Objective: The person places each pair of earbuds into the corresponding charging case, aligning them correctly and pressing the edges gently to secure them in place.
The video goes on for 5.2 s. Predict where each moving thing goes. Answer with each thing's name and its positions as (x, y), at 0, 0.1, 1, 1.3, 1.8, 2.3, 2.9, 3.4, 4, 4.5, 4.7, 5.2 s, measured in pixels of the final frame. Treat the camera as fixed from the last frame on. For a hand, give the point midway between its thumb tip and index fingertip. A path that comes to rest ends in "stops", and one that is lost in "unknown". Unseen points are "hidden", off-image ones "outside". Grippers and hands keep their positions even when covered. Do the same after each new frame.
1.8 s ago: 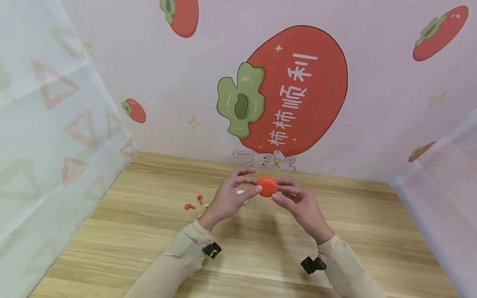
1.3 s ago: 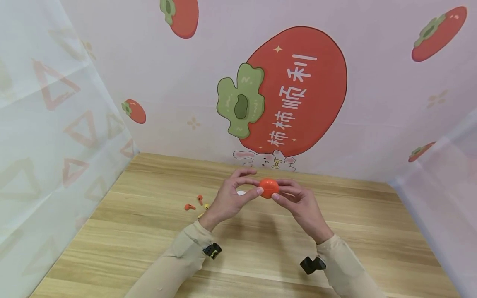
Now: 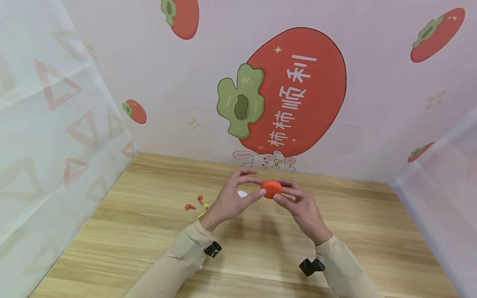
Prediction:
left hand: (265, 189) (266, 188) (272, 186) (270, 184) (269, 182) (263, 180) (224, 180) (207, 186) (201, 200) stops

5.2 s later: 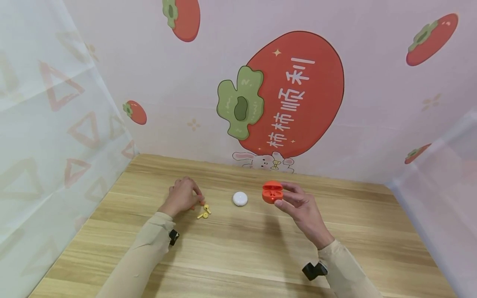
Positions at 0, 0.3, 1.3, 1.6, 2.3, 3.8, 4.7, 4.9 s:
red earbud: (203, 203) (207, 201) (241, 189) (249, 189) (266, 191) hidden hidden hidden
left hand: (202, 199) (207, 195) (241, 186) (250, 186) (267, 190) (272, 197) (261, 190) (247, 185)

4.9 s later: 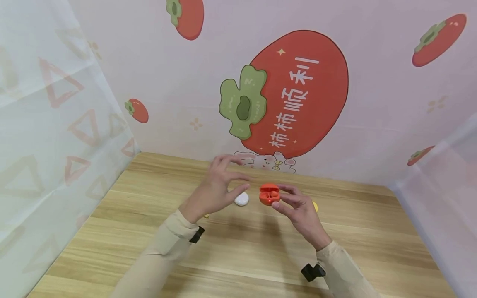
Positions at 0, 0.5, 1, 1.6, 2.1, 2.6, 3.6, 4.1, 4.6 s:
red earbud: (189, 207) (189, 207) (189, 207) (190, 207) (192, 207) (198, 197) (211, 189) (222, 181) (235, 180)
left hand: (249, 185) (203, 194) (187, 206) (188, 209) (190, 208) (194, 199) (210, 192) (222, 182) (236, 180)

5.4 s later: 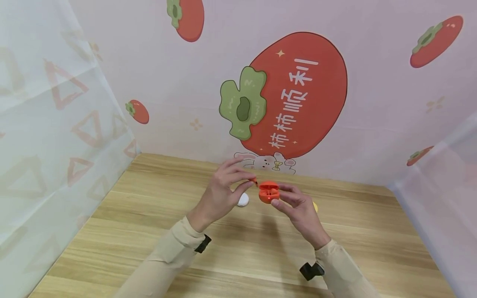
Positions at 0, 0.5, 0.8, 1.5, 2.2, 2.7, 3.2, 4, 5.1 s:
red earbud: (254, 180) (264, 187) (265, 189) (266, 191) (265, 192) hidden hidden hidden hidden
left hand: (255, 182) (264, 188) (265, 190) (266, 193) (265, 194) (262, 193) (260, 185) (263, 187) (265, 191)

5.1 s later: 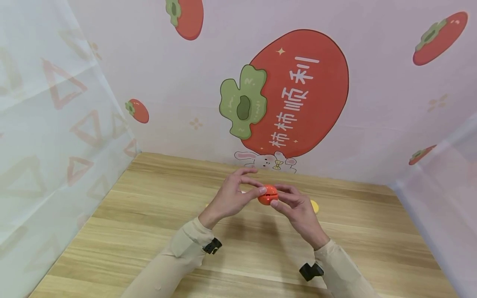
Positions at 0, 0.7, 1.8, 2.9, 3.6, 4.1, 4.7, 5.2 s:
left hand: (265, 191) (269, 195) (269, 195) (263, 201) (263, 200) (261, 194) (246, 193) (234, 191)
right hand: (270, 199) (273, 197) (286, 200) (306, 215) (309, 214) (312, 207) stops

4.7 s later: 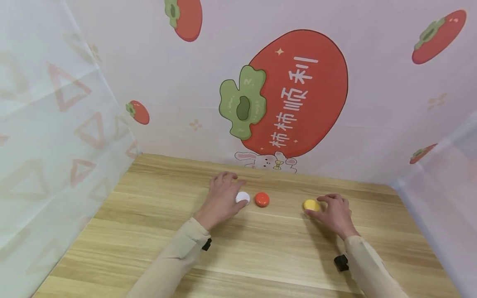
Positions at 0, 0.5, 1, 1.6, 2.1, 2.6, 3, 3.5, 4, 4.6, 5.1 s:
yellow charging case: (311, 206) (311, 206) (308, 200) (292, 199) (282, 205) (275, 207) (274, 201) stops
left hand: (246, 194) (235, 191) (238, 190) (258, 196) (271, 203) (273, 209) (270, 203) (267, 196) (269, 198) (269, 195) (272, 194)
right hand: (313, 208) (313, 209) (308, 203) (292, 204) (280, 209) (275, 211) (275, 206) (278, 200) (276, 201) stops

